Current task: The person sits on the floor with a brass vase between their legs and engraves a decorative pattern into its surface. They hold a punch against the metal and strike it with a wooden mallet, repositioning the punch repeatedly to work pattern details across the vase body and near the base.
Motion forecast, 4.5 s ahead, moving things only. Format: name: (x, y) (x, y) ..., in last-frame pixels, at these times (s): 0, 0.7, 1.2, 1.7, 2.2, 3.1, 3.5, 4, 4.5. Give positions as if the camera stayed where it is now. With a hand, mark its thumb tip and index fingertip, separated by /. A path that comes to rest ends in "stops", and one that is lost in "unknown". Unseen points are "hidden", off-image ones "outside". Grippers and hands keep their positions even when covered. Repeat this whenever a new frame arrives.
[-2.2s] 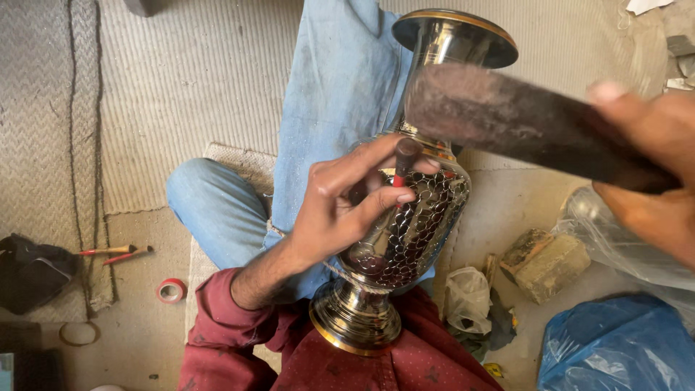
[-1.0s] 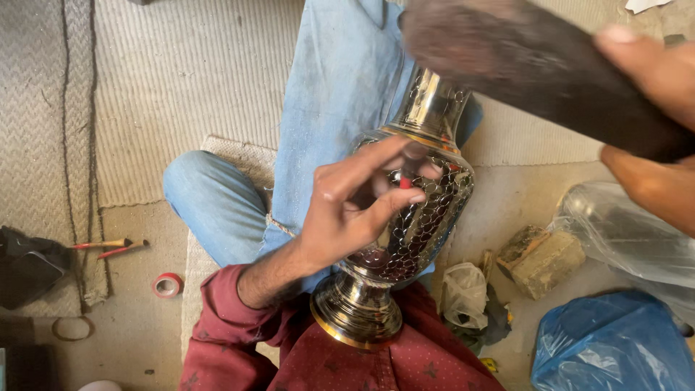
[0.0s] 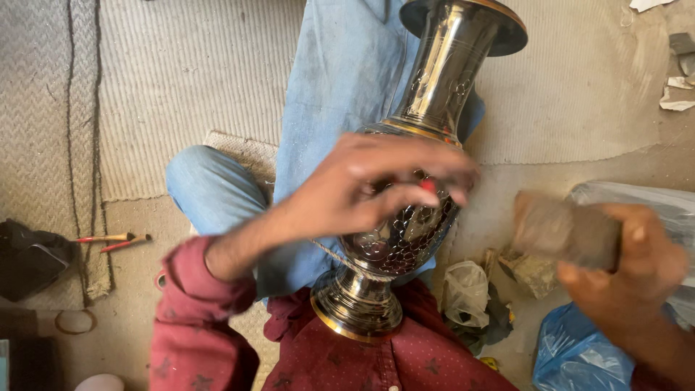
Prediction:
metal punch with red tape: (430, 187) (382, 175) (412, 180) (399, 170) (405, 179) (384, 183) (399, 182) (437, 204) (427, 197)
dark wooden mallet stick: (570, 232) (464, 109) (539, 117) (549, 135) (653, 101) (467, 134) (543, 83) (618, 166) (555, 229)
left hand: (444, 199)/(474, 161) (398, 182)/(373, 151) (416, 198)/(424, 144) (408, 186)/(412, 132) (411, 195)/(425, 146) (398, 190)/(388, 158) (409, 195)/(399, 147) (435, 220)/(466, 181) (438, 209)/(466, 176)
right hand: (564, 239)/(624, 225) (572, 141)/(508, 77) (600, 192)/(604, 104) (593, 200)/(607, 121) (575, 183)/(593, 97) (566, 156)/(485, 88) (603, 161)/(589, 81) (586, 241)/(605, 184) (566, 242)/(604, 213)

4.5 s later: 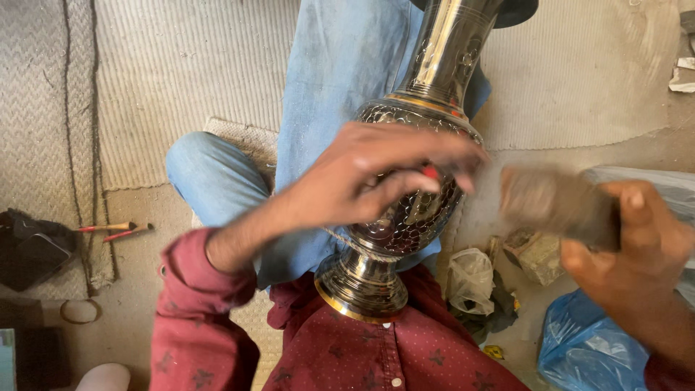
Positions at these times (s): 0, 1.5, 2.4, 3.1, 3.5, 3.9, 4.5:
metal punch with red tape: (433, 172) (435, 176) (443, 225) (422, 170) (407, 168) (378, 167) (274, 149)
dark wooden mallet stick: (565, 206) (610, 136) (540, 266) (649, 187) (503, 99) (617, 50) (475, 80)
left hand: (444, 185)/(474, 146) (433, 195)/(456, 143) (425, 238)/(488, 229) (422, 187)/(442, 133) (413, 187)/(421, 130) (393, 176)/(380, 129) (293, 155)/(249, 121)
right hand: (575, 221)/(617, 185) (597, 212)/(620, 143) (561, 268)/(576, 257) (590, 185)/(618, 177) (577, 161)/(562, 69) (562, 118)/(560, 82) (549, 115)/(542, 51)

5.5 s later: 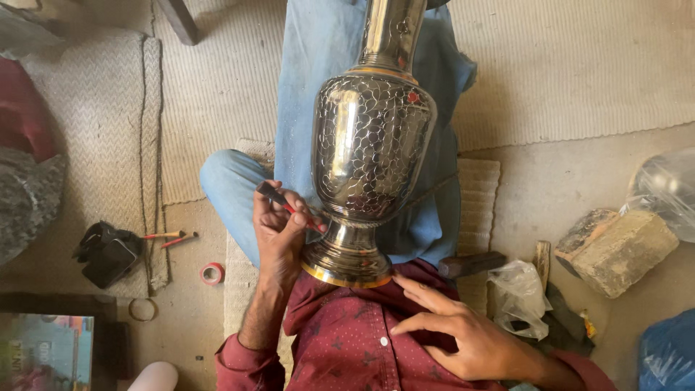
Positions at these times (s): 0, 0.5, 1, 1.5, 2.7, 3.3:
engraved brass vase: (374, 125) (371, 131) (367, 134) (367, 130) (361, 134) (358, 138)
metal punch with red tape: (290, 207) (314, 244) (311, 237) (321, 238) (322, 238) (289, 230)
left hand: (303, 212)/(279, 183) (329, 258)/(315, 226) (324, 249)/(308, 217) (334, 251)/(320, 221) (333, 252)/(322, 220) (302, 231)/(282, 215)
right hand: (425, 348)/(393, 330) (416, 334)/(388, 317) (425, 350)/(389, 328) (417, 344)/(386, 320) (411, 332)/(383, 311) (398, 331)/(379, 315)

